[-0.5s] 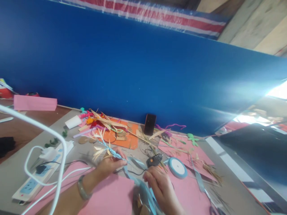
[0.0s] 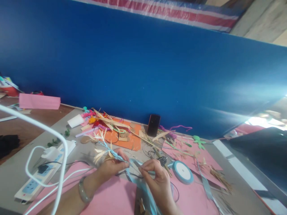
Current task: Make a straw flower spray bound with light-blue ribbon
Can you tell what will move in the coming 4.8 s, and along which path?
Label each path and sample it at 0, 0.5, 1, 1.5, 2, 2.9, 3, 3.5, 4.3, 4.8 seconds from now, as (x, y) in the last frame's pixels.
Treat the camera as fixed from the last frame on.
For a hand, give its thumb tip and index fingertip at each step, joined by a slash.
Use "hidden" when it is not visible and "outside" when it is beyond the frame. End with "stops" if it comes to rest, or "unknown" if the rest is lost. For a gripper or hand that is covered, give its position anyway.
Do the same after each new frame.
straw flower spray with blue-wrapped stem: (110, 151) (110, 152) (112, 155) (112, 156) (112, 156) (114, 158) (114, 158) (114, 157) (112, 153) (110, 153)
right hand: (142, 167)/(145, 175) (150, 161)/(146, 173) (135, 169)/(135, 173) (134, 173)/(135, 170) (137, 171)/(136, 171) (134, 170)/(134, 179) (134, 171)/(134, 179) (137, 168)/(137, 178) (159, 167)/(160, 169) (168, 178)/(165, 170)

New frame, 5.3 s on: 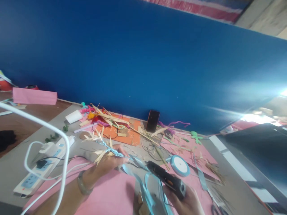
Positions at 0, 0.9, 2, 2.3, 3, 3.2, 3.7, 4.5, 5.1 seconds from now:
black hot glue gun: (168, 178) (149, 171) (149, 171) (149, 171) (149, 171) (149, 172) (154, 171) (154, 162) (159, 154)
right hand: (163, 182)/(165, 187) (148, 178)/(151, 188) (149, 177)/(153, 188) (149, 178)/(152, 188) (148, 177)/(152, 186) (148, 177)/(151, 187) (151, 176)/(156, 186) (157, 166)/(156, 166) (164, 162)/(163, 155)

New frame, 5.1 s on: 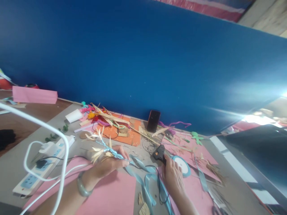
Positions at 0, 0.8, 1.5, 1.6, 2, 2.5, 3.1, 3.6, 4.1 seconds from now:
straw flower spray with blue-wrapped stem: (109, 150) (109, 149) (111, 153) (111, 154) (113, 158) (114, 158) (114, 157) stops
black hot glue gun: (160, 155) (158, 148) (162, 153) stops
loose length of light-blue ribbon: (148, 183) (148, 183) (144, 193) (144, 194) (148, 201) stops
left hand: (128, 162)/(123, 161) (129, 161)/(124, 161) (130, 166)/(126, 165) (130, 167)/(126, 166) (133, 174)/(128, 172) (133, 173)/(129, 173) (135, 170)/(131, 171) (135, 170)/(130, 170) (134, 168)/(129, 169)
right hand: (165, 163)/(164, 155) (162, 155)/(162, 150) (144, 166)/(136, 166) (145, 166)/(136, 166) (137, 175)/(136, 172) (137, 173)/(137, 172) (138, 172)/(139, 174) (137, 170)/(138, 172) (136, 169)/(138, 173)

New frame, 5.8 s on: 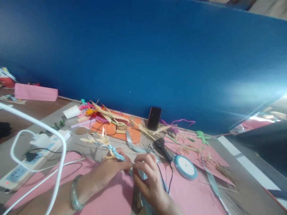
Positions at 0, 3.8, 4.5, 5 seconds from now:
straw flower spray with blue-wrapped stem: (109, 148) (108, 157) (107, 154) (108, 144)
right hand: (138, 169)/(133, 170) (135, 170)/(137, 176) (138, 165)/(136, 174) (135, 165)/(134, 167)

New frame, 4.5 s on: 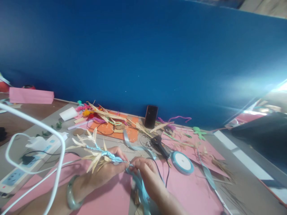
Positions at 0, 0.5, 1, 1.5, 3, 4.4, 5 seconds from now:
straw flower spray with blue-wrapped stem: (103, 153) (104, 144) (110, 137) (114, 132) (123, 131) (129, 130) (116, 121)
right hand: (133, 162)/(132, 171) (131, 162)/(130, 164) (131, 163)/(132, 166) (132, 163)/(132, 169) (128, 164)/(128, 171) (126, 164)/(127, 172) (140, 151)/(136, 168)

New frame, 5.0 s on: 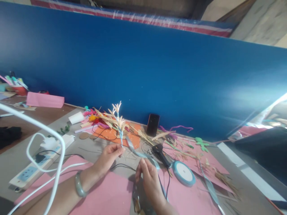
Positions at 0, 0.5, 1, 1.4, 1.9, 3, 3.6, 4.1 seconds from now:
straw flower spray with blue-wrapped stem: (121, 127) (124, 127) (127, 129) (127, 130) (127, 131) (128, 132) (128, 136) (132, 139)
left hand: (126, 147)/(121, 156) (126, 149)/(120, 155) (127, 152)/(121, 158) (128, 153)/(122, 158) (128, 153)/(122, 159) (130, 155)/(122, 161) (134, 161)/(126, 169) (133, 164)/(126, 170)
right hand: (141, 157)/(137, 174) (143, 162)/(143, 167) (147, 160)/(142, 167) (139, 160)/(138, 168) (146, 158)/(140, 177) (143, 160)/(139, 170) (136, 164)/(141, 170) (134, 166)/(138, 173)

